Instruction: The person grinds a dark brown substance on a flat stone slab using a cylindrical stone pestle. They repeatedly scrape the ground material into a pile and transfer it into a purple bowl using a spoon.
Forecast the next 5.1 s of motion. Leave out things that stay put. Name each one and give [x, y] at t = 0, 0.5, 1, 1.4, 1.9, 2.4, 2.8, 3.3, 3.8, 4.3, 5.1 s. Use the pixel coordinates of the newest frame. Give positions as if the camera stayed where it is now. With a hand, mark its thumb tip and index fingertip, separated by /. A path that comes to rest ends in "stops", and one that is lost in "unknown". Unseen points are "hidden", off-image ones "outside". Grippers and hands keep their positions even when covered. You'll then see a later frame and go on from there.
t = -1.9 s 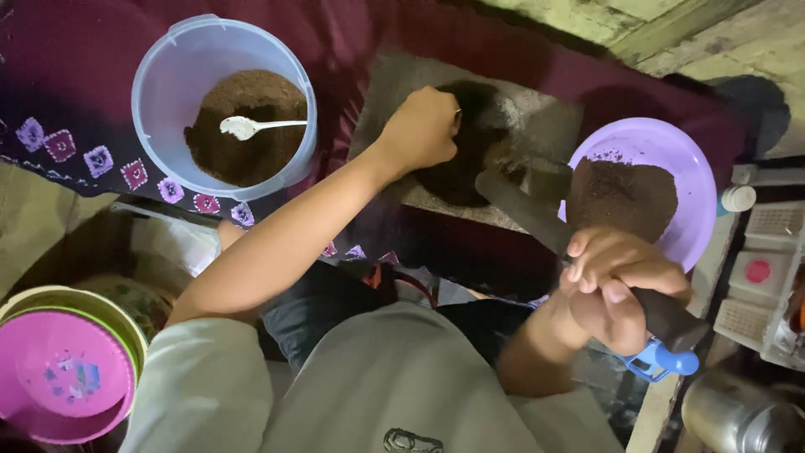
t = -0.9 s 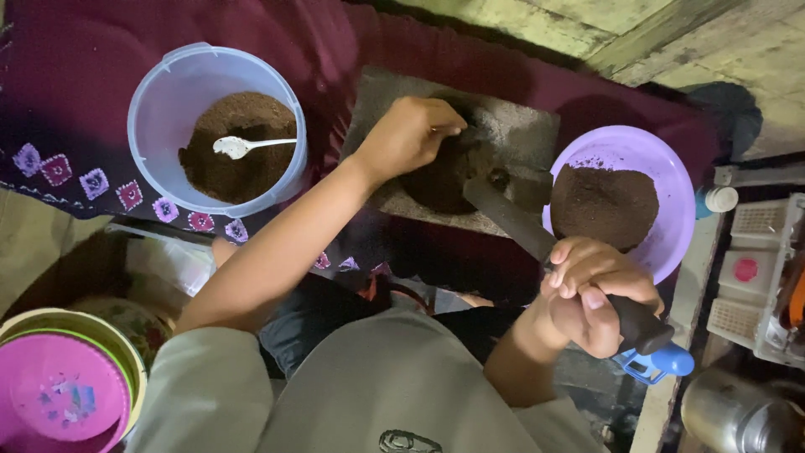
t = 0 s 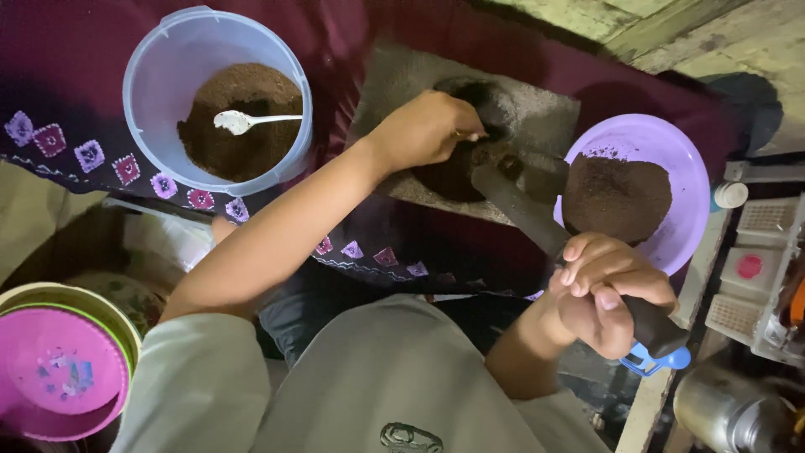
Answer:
dark cylindrical stone pestle: [576, 258] [572, 260] [594, 225] [549, 206] [565, 176] [525, 204] [578, 229] [527, 218] [532, 208] [571, 221] [592, 215]
metal spoon: [481, 133] [458, 121] [442, 105] [439, 97] [437, 95] [433, 98] [437, 117] [434, 101] [434, 102] [439, 90] [435, 97]
left hand: [456, 131]/[477, 141] [427, 125]/[436, 127] [424, 123]/[443, 129] [431, 90]/[442, 97] [437, 87]/[443, 88] [438, 93]/[442, 94] [435, 115]/[441, 112] [431, 88]/[439, 94] [430, 94]/[439, 99] [426, 78]/[437, 84] [430, 85]/[436, 96]
right hand: [605, 293]/[601, 297] [597, 291]/[593, 297] [631, 254]/[628, 261] [551, 215]/[554, 228] [593, 184]/[590, 189] [544, 223]/[542, 240] [589, 252]/[589, 262] [545, 249]/[549, 259] [539, 230]/[544, 241] [575, 254]/[577, 261] [621, 222]/[613, 228]

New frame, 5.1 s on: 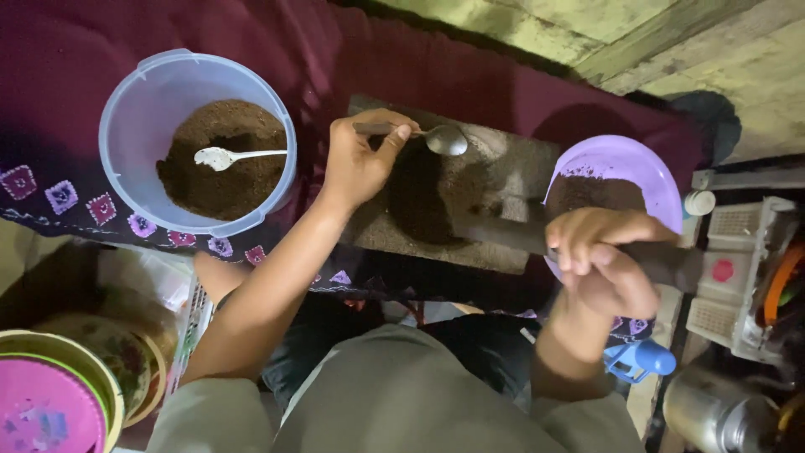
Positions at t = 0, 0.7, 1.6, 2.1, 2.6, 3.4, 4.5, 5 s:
dark cylindrical stone pestle: [575, 247] [579, 277] [533, 209] [539, 197] [544, 209] [561, 233] [592, 272] [584, 271]
metal spoon: [416, 133] [419, 163] [417, 135] [415, 129] [416, 143] [424, 151] [418, 167] [425, 155]
left hand: [411, 123]/[417, 132] [405, 175]/[417, 177] [425, 134]/[430, 134] [423, 130]/[427, 131] [423, 140]/[429, 138] [419, 161]/[419, 167] [403, 182]/[410, 190] [411, 178]/[408, 184]
right hand: [603, 252]/[596, 259] [595, 298]/[593, 318] [538, 208]/[547, 221] [548, 196]/[560, 205] [548, 212]/[544, 212] [573, 258]/[573, 254] [596, 300]/[597, 300] [584, 294]/[583, 294]

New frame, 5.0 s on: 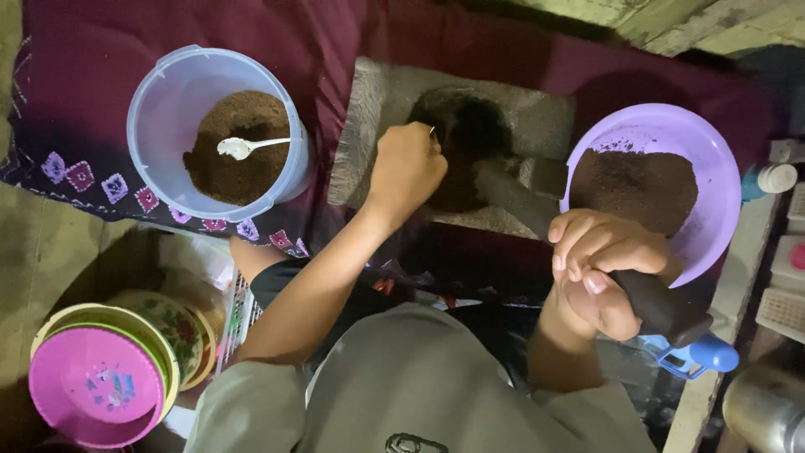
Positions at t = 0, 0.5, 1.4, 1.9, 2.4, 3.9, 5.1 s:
dark cylindrical stone pestle: [587, 254] [595, 245] [546, 196] [535, 199] [592, 192] [574, 231] [532, 214]
metal spoon: [433, 135] [426, 120] [418, 111] [418, 108] [441, 116] [474, 119] [439, 126]
left hand: [420, 159]/[416, 166] [423, 139]/[418, 155] [422, 117]/[424, 122] [425, 112]/[430, 119] [410, 130]/[413, 130] [442, 137]/[445, 130] [427, 146]/[426, 155]
right hand: [585, 280]/[586, 280] [598, 274]/[605, 271] [541, 218]/[552, 223] [532, 219]/[543, 224] [579, 192]/[579, 200] [583, 249]/[585, 251] [518, 222]/[525, 226]

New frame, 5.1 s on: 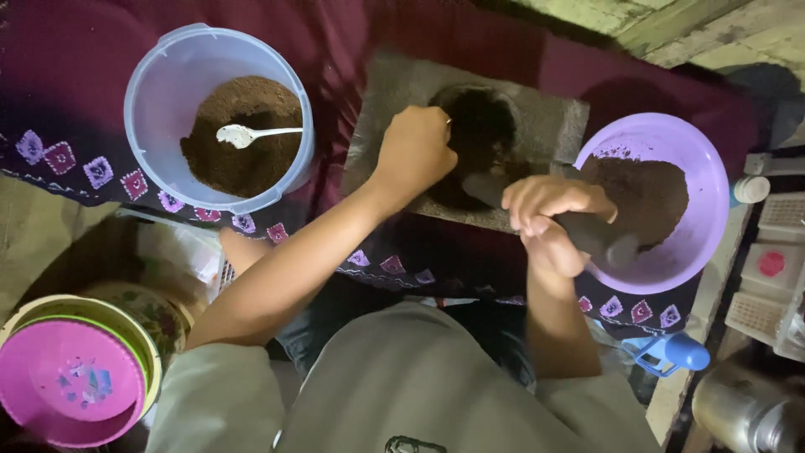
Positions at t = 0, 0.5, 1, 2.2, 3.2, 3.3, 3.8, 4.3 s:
dark cylindrical stone pestle: [548, 218] [619, 206] [579, 199] [583, 225] [572, 227] [556, 223] [531, 232] [525, 248]
metal spoon: [449, 125] [469, 121] [442, 117] [414, 146] [411, 159] [408, 157] [411, 144] [406, 153]
left hand: [435, 144]/[434, 153] [436, 129]/[444, 136] [430, 138]/[431, 145] [419, 144]/[427, 143] [420, 154]/[426, 154] [418, 154]/[424, 154] [419, 145]/[425, 146] [414, 148]/[420, 148]
right hand: [535, 225]/[540, 229] [589, 203]/[604, 224] [585, 208]/[590, 211] [594, 247]/[603, 246] [585, 254]/[594, 254] [554, 225]/[563, 226] [524, 239]/[532, 243] [522, 259]/[531, 265]

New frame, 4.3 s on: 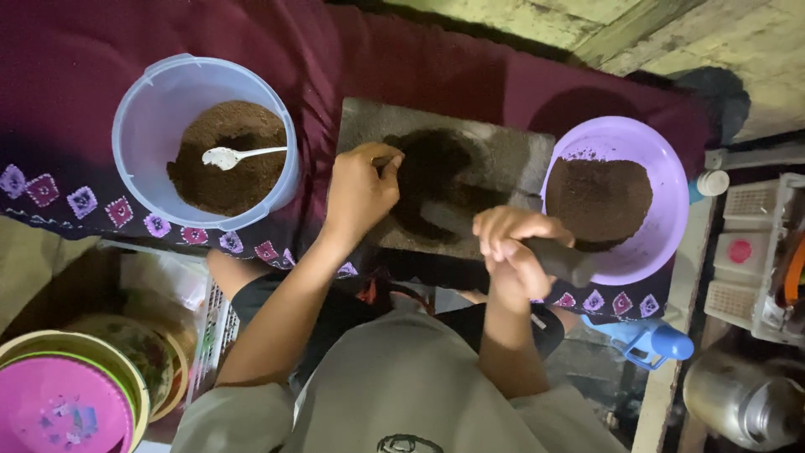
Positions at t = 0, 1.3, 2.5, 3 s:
dark cylindrical stone pestle: [507, 240] [532, 228] [540, 239] [522, 219]
metal spoon: [389, 161] [401, 179] [409, 150] [395, 153]
left hand: [396, 156]/[402, 156] [408, 175]/[413, 176] [409, 156]/[407, 169] [401, 147]/[409, 147]
right hand: [504, 250]/[513, 256] [533, 249]/[539, 254] [549, 264]/[556, 262] [513, 223]/[522, 233]

